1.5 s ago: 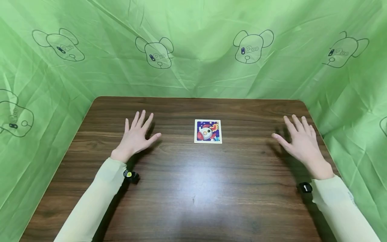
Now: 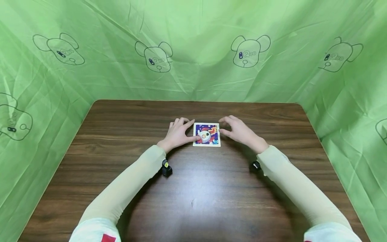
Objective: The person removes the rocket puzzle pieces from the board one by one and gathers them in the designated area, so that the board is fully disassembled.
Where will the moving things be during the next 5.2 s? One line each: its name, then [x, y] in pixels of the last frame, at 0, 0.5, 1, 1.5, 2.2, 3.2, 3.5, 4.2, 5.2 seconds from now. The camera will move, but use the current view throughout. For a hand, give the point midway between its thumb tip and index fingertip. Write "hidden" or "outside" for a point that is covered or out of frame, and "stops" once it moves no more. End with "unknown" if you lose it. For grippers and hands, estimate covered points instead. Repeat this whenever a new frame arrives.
purple corner puzzle piece: [199, 128] [199, 128] [199, 128] [199, 128] [199, 129] [200, 129] [200, 128] [206, 124] [234, 127]
right hand: [219, 127] [204, 129] [198, 132] [198, 132] [198, 132] [201, 129] [200, 128] [208, 123] [238, 126]

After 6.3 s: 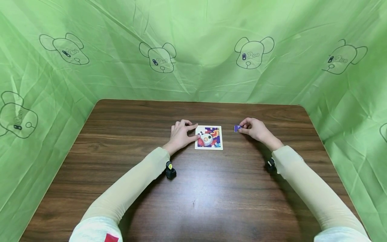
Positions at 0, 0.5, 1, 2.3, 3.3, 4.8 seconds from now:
right hand: [240, 128] [241, 129] [241, 130] [212, 130] [207, 133] [208, 133]

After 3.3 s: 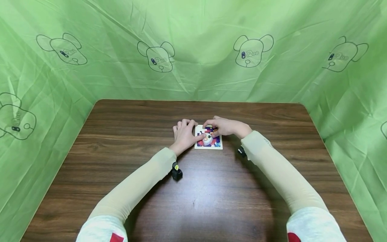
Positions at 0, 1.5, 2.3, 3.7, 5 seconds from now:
purple and red puzzle piece: [208, 130] [209, 129] [212, 128] [246, 128] [250, 129]
right hand: [206, 133] [207, 132] [211, 129] [249, 127] [251, 128]

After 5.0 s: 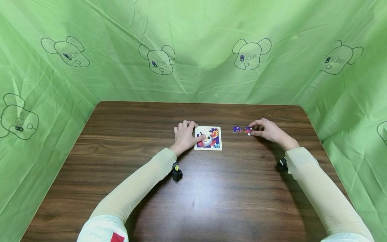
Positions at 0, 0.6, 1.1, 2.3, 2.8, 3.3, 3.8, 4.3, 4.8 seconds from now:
purple and orange puzzle piece: [215, 132] [215, 132] [215, 132] [215, 132] [215, 132] [214, 132] [214, 132] [216, 132] [227, 130]
right hand: [251, 130] [251, 130] [243, 126] [211, 134] [212, 134] [212, 134] [211, 133] [215, 132] [227, 131]

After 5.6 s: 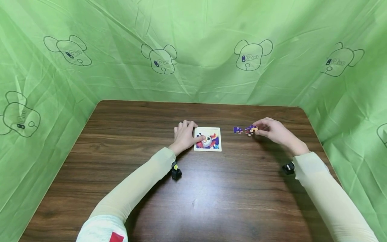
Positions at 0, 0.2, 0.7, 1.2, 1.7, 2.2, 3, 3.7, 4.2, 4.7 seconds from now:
purple and orange puzzle piece: [253, 128] [258, 129] stops
right hand: [255, 129] [259, 129] [262, 132] [261, 132] [261, 129] [240, 128] [214, 136] [207, 137] [201, 139] [200, 140]

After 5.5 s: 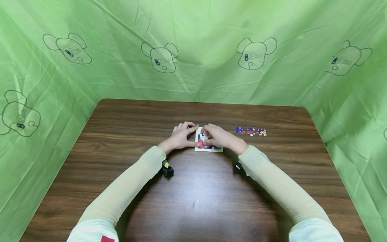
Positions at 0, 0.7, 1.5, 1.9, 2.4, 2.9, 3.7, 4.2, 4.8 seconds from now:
purple, white and red puzzle piece: [201, 138] [201, 138] [204, 137] [210, 136] [227, 138] [239, 142] stops
right hand: [201, 138] [201, 137] [203, 136] [210, 136] [228, 138] [241, 143] stops

